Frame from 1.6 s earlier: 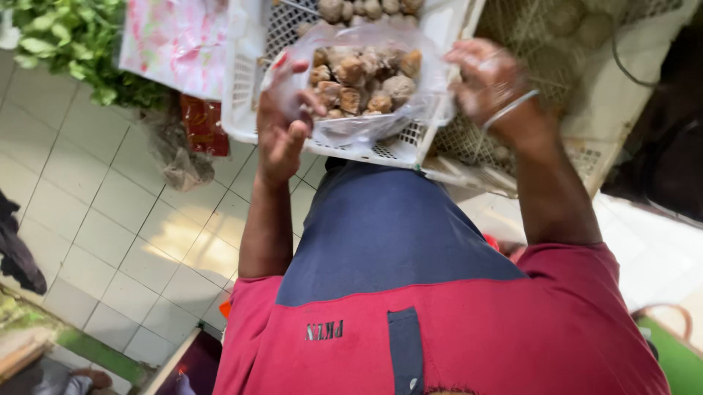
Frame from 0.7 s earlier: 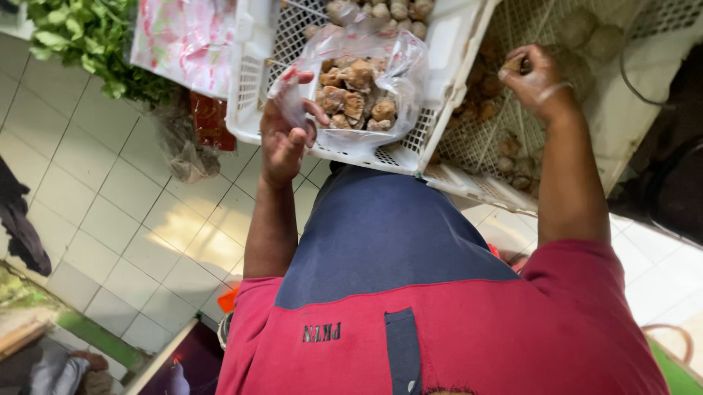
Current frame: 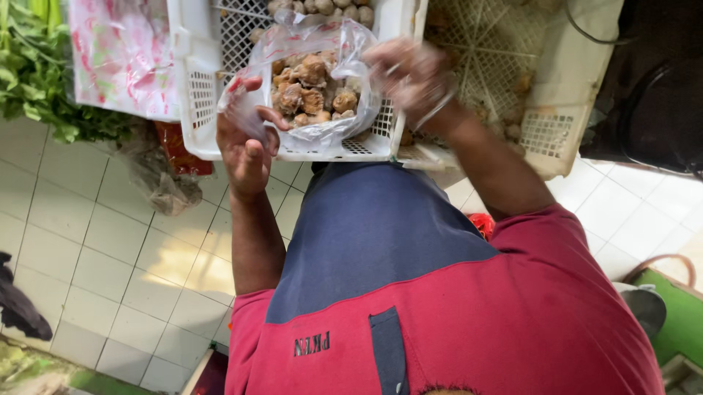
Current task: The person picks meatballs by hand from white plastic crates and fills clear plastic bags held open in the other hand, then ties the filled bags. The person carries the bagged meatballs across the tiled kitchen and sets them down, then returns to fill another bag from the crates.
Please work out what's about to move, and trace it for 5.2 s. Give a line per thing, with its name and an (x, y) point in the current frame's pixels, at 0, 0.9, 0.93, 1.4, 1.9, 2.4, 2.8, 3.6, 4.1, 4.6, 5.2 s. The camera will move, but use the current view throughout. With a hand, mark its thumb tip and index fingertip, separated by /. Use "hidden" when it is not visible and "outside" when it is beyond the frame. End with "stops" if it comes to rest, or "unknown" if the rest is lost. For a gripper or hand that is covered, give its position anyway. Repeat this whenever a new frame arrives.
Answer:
right hand: (380, 65)/(371, 55) (359, 113)/(345, 74) (363, 98)/(353, 63) (421, 98)/(419, 89) (436, 58)/(439, 39) (421, 7)/(423, 2) (437, 109)/(434, 95) (442, 41)/(445, 32) (445, 24)/(446, 11) (435, 0)/outside (436, 55)/(439, 35)

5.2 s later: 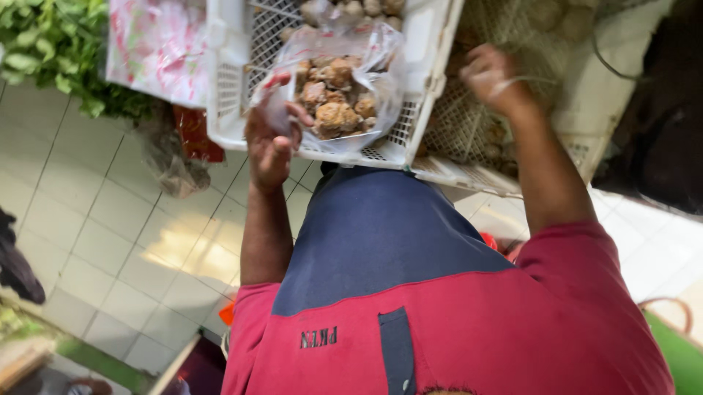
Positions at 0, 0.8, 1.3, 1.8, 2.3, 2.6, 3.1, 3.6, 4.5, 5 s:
brown meatball: hidden hidden hidden hidden (474, 55) (356, 99) hidden hidden hidden hidden
right hand: (461, 71)/(465, 52) (381, 72)/(383, 49) (333, 68)/(321, 25) (471, 54)/(465, 31) (457, 55)/(462, 40) (361, 115)/(353, 92) (477, 37)/(484, 7) (470, 48)/(471, 33) (435, 57)/(434, 47) (435, 47)/(439, 38)

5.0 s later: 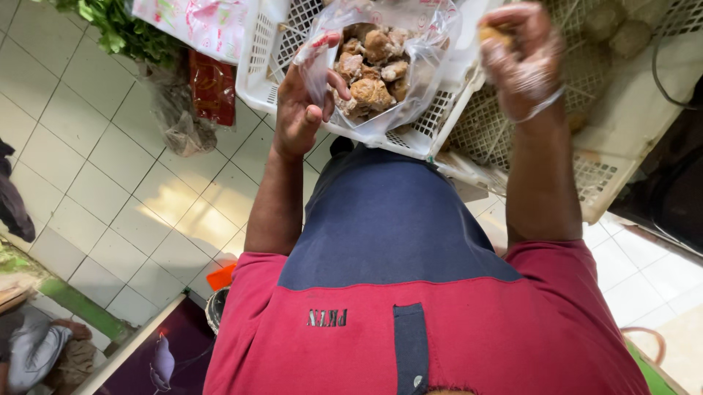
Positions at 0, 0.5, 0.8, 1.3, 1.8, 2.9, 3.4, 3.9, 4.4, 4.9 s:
left hand: (313, 113)/(322, 38) (303, 119)/(313, 46) (293, 123)/(301, 51) (292, 120)/(300, 45) (296, 123)/(313, 46) (302, 113)/(324, 40) (297, 129)/(321, 52) (304, 123)/(317, 50) (306, 120)/(320, 45) (297, 129)/(312, 53)
right hand: (489, 37)/(495, 28) (500, 64)/(500, 68) (457, 128)/(452, 123) (426, 99)/(428, 67) (566, 110)/(583, 85) (419, 76)/(426, 44) (509, 155)/(519, 139) (500, 112)/(500, 91) (414, 52)/(410, 29) (493, 132)/(494, 116)

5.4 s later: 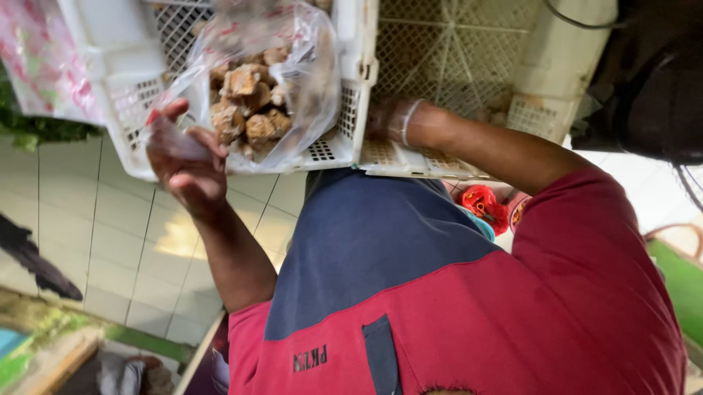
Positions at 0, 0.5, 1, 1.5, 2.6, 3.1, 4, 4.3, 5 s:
clear plastic bag of meatballs: (261, 93) (254, 88) (220, 110) (229, 111) (244, 86) (257, 78) (261, 104) (217, 109) (221, 83)
left hand: (176, 187)/(157, 110) (197, 157)/(178, 81) (164, 142)/(179, 40) (164, 156)/(196, 68) (192, 159)/(182, 84) (176, 148)/(174, 74) (164, 115)/(175, 97) (80, 57)/(108, 72) (263, 128)/(255, 89)
right hand: (381, 140)/(370, 132) (355, 62)/(345, 48) (279, 24)/outside (420, 48)/(426, 32) (296, 64)/(288, 23) (372, 45)/(371, 39) unknown

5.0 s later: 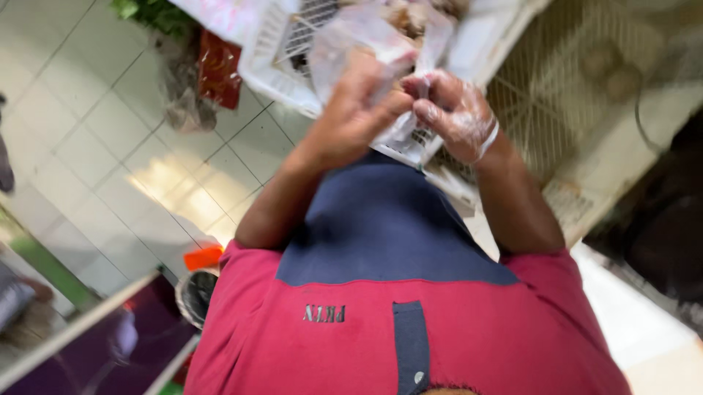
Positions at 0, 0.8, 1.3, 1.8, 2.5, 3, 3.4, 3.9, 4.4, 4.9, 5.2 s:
clear plastic bag of meatballs: (379, 53) (381, 42) (245, 69) (127, 93) (72, 96) (91, 63) (84, 78) (74, 97) (47, 113) (32, 140) (6, 68)
left hand: (402, 101)/(404, 71) (292, 202)/(293, 204) (230, 298)/(236, 297) (171, 239)/(182, 224) (190, 253)/(207, 253) (205, 252)/(219, 252) (212, 252)/(224, 253) (205, 255)/(214, 257) (171, 263)/(177, 265) (93, 182)/(107, 180) (159, 117)/(173, 115)
right hand: (426, 106)/(412, 92) outside unknown

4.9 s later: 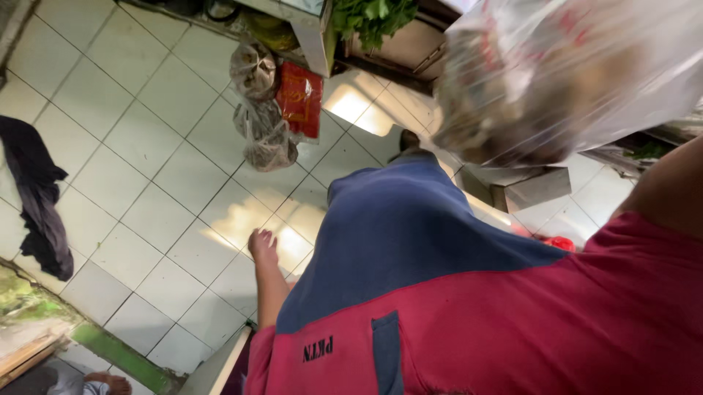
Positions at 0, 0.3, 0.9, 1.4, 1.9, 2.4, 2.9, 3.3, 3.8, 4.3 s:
clear plastic bag of meatballs: (544, 88) outside outside outside outside outside outside outside outside outside
left hand: (254, 217)/(257, 215) (333, 134)/(331, 133) outside outside outside outside outside outside outside outside
right hand: outside/(675, 70) outside outside outside outside outside outside outside outside outside

